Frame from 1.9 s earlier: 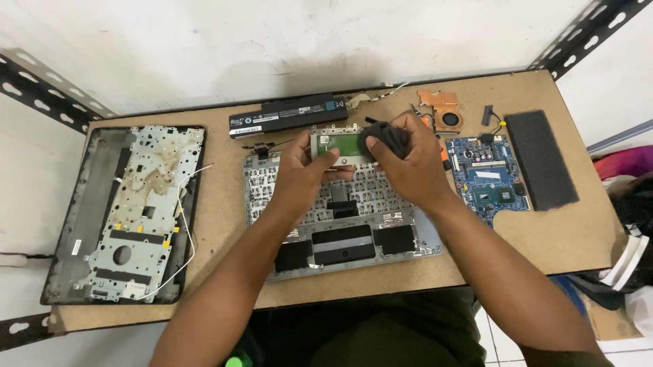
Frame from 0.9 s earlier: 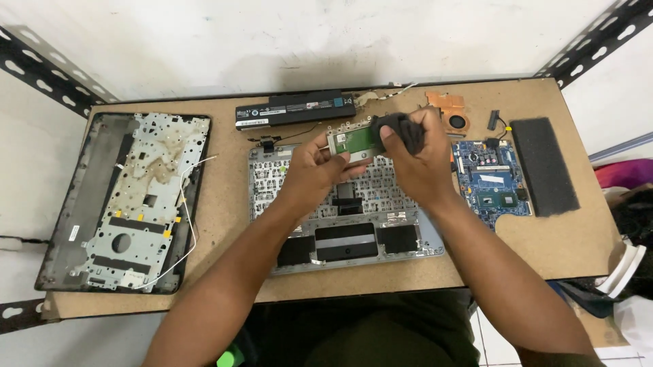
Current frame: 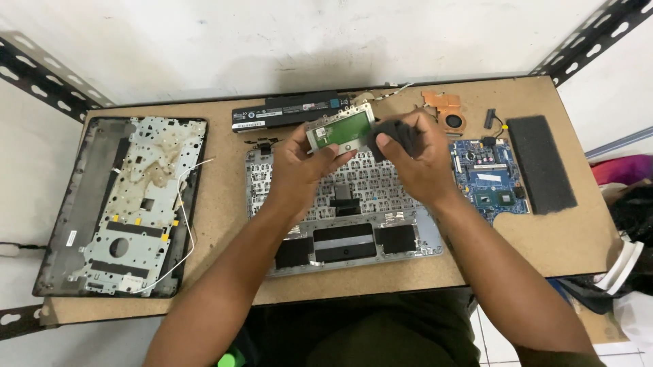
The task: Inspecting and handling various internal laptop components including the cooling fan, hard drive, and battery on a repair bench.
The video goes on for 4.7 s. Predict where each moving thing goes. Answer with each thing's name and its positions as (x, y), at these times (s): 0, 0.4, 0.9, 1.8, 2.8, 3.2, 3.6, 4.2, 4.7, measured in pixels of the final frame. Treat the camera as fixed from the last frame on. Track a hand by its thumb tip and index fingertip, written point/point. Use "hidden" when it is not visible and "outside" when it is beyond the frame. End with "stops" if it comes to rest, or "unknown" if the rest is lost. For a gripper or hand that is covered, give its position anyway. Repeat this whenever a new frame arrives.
silver touchpad with green circuit board: (342, 129) (343, 125) (353, 130) (354, 136) (353, 136) (357, 134) (343, 128) (348, 135) (349, 135)
small black foam sponge: (394, 139) (417, 138) (392, 152) (390, 153) (389, 153) (391, 153) (411, 140) (383, 140) (389, 138)
left hand: (335, 146)/(332, 121) (336, 145)/(323, 139) (346, 155)/(323, 151) (348, 155)/(327, 155) (344, 155)/(324, 154) (351, 157)/(329, 155) (343, 149)/(326, 148) (348, 154)/(332, 150) (350, 155)/(332, 152)
right hand: (378, 131)/(391, 140) (402, 144)/(417, 134) (367, 153)/(362, 152) (365, 152)/(359, 158) (363, 153)/(359, 151) (363, 153)/(360, 158) (393, 140)/(410, 126) (364, 145)/(382, 134) (371, 141)/(389, 129)

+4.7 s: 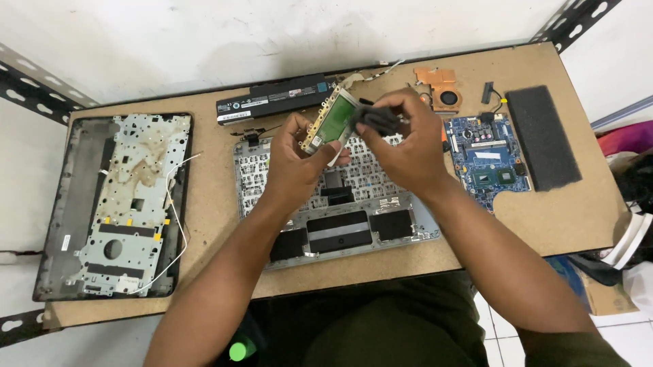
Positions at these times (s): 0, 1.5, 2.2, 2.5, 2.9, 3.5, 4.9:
silver touchpad with green circuit board: (334, 120) (331, 119) (341, 120) (341, 118) (342, 119) (328, 116) (321, 127)
small black foam sponge: (377, 120) (384, 133) (389, 133) (390, 131) (391, 133) (391, 130) (373, 140)
left hand: (335, 142)/(317, 139) (336, 141)/(313, 103) (343, 158)/(325, 98) (342, 155)/(325, 94) (340, 152)/(327, 94) (331, 143)/(310, 104) (341, 147)/(328, 118)
right hand: (357, 125)/(376, 110) (370, 134)/(362, 127) (362, 122)/(359, 134) (365, 120)/(359, 131) (365, 120)/(359, 136) (370, 120)/(363, 125) (348, 148)/(357, 126)

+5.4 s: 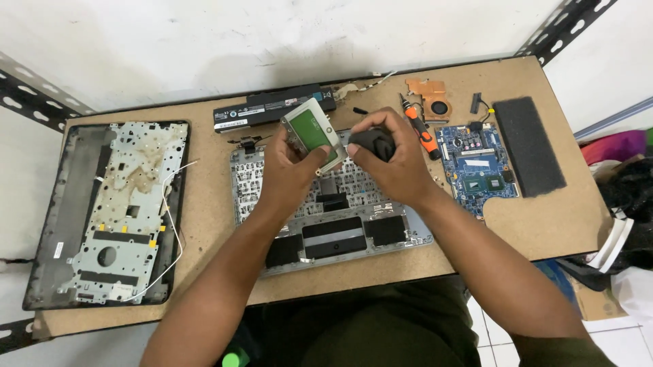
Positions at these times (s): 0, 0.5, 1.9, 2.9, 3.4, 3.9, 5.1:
silver touchpad with green circuit board: (312, 135) (323, 141) (322, 129) (323, 127) (322, 137) (327, 142) (328, 132)
small black foam sponge: (372, 143) (375, 144) (378, 141) (372, 137) (368, 156) (377, 157) (362, 120)
left hand: (327, 150)/(317, 128) (333, 153)/(325, 132) (336, 166)/(320, 125) (327, 157)/(316, 114) (321, 143)/(318, 116) (303, 128)/(305, 107) (321, 157)/(314, 106)
right hand: (352, 145)/(360, 130) (353, 140)/(360, 134) (359, 134)/(383, 145) (352, 139)/(359, 122) (341, 154)/(340, 147) (352, 137)/(349, 139) (363, 123)/(350, 99)

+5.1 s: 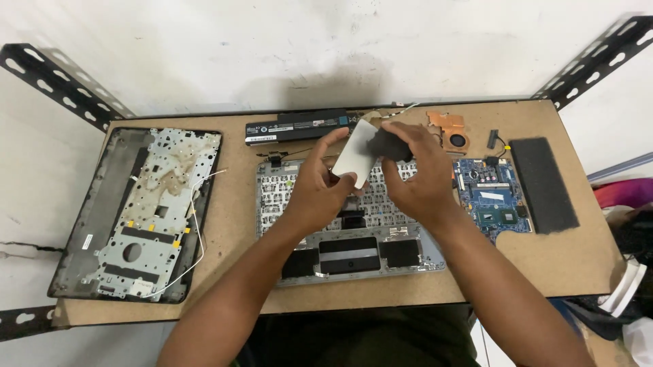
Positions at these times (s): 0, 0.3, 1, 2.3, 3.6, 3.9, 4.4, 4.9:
small black foam sponge: (391, 146) (360, 169) (379, 143) (379, 153) (412, 143) (408, 143) (410, 142) (385, 155)
left hand: (349, 176)/(346, 130) (351, 174)/(349, 130) (347, 183)/(346, 134) (345, 161)/(348, 135) (351, 174)/(350, 138) (351, 171)/(351, 140) (348, 170)/(351, 143) (354, 173)/(355, 144)
right hand: (391, 149)/(382, 126) (358, 179)/(355, 165) (375, 152)/(378, 142) (365, 155)/(373, 142) (395, 145)/(413, 131) (388, 144)/(405, 133) (394, 144)/(411, 130) (372, 162)/(391, 144)

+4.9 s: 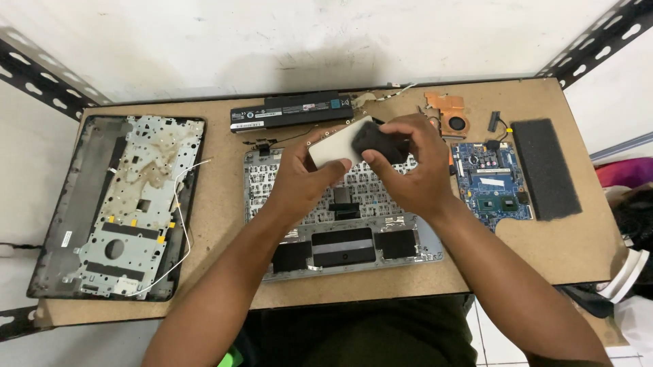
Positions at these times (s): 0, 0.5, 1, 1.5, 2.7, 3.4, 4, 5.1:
silver touchpad with green circuit board: (345, 145) (344, 144) (342, 148) (352, 154) (97, 108) (98, 163) (119, 169) (131, 171)
small black foam sponge: (380, 142) (397, 140) (385, 139) (391, 142) (422, 129) (416, 131) stops
left hand: (346, 162)/(347, 130) (344, 163)/(344, 140) (344, 165)/(347, 141) (350, 168)/(356, 157) (111, 104)/(112, 95) (97, 167)/(94, 158) (118, 171)/(126, 160) (116, 174)/(127, 166)
right hand: (365, 150)/(386, 130) (384, 135)/(398, 132) (372, 138)/(392, 137) (391, 131)/(402, 138) (412, 114)/(430, 116) (407, 120)/(423, 118) (402, 124)/(417, 123) (403, 126)/(417, 124)

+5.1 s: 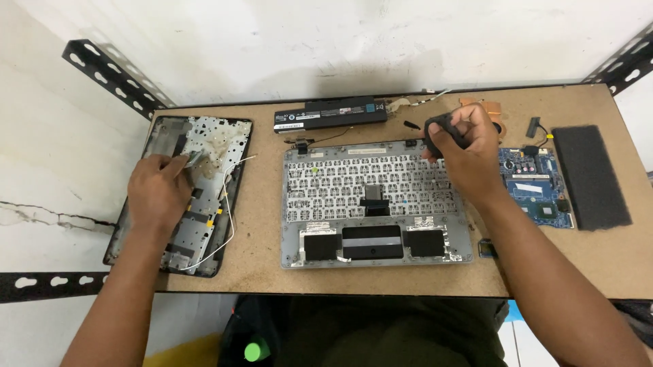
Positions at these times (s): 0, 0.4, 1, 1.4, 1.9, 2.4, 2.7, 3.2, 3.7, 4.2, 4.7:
small black foam sponge: (444, 134) (445, 134) (447, 133) (447, 135) (466, 124) (458, 124) (455, 128) (449, 132) (449, 132) (452, 129) (452, 127)
black laptop battery: (331, 114) (331, 114) (331, 114) (331, 114) (331, 114) (331, 114) (332, 113) (333, 111) (333, 111) (332, 112) (333, 97)
left hand: (177, 165)/(186, 159) (177, 167)/(186, 159) (176, 173)/(185, 158) (190, 177)/(183, 159) (201, 174)/(185, 161) (250, 141)/(244, 126) (320, 125)/(325, 105) (325, 127)/(324, 91) (322, 129)/(329, 99) (319, 128)/(328, 96) (321, 119)/(323, 80)
right hand: (433, 127)/(447, 125) (434, 126)/(450, 127) (437, 125)/(456, 128) (438, 125)/(456, 128) (458, 112)/(480, 119) (450, 114)/(468, 114) (445, 118)/(463, 119) (440, 124)/(454, 125) stops

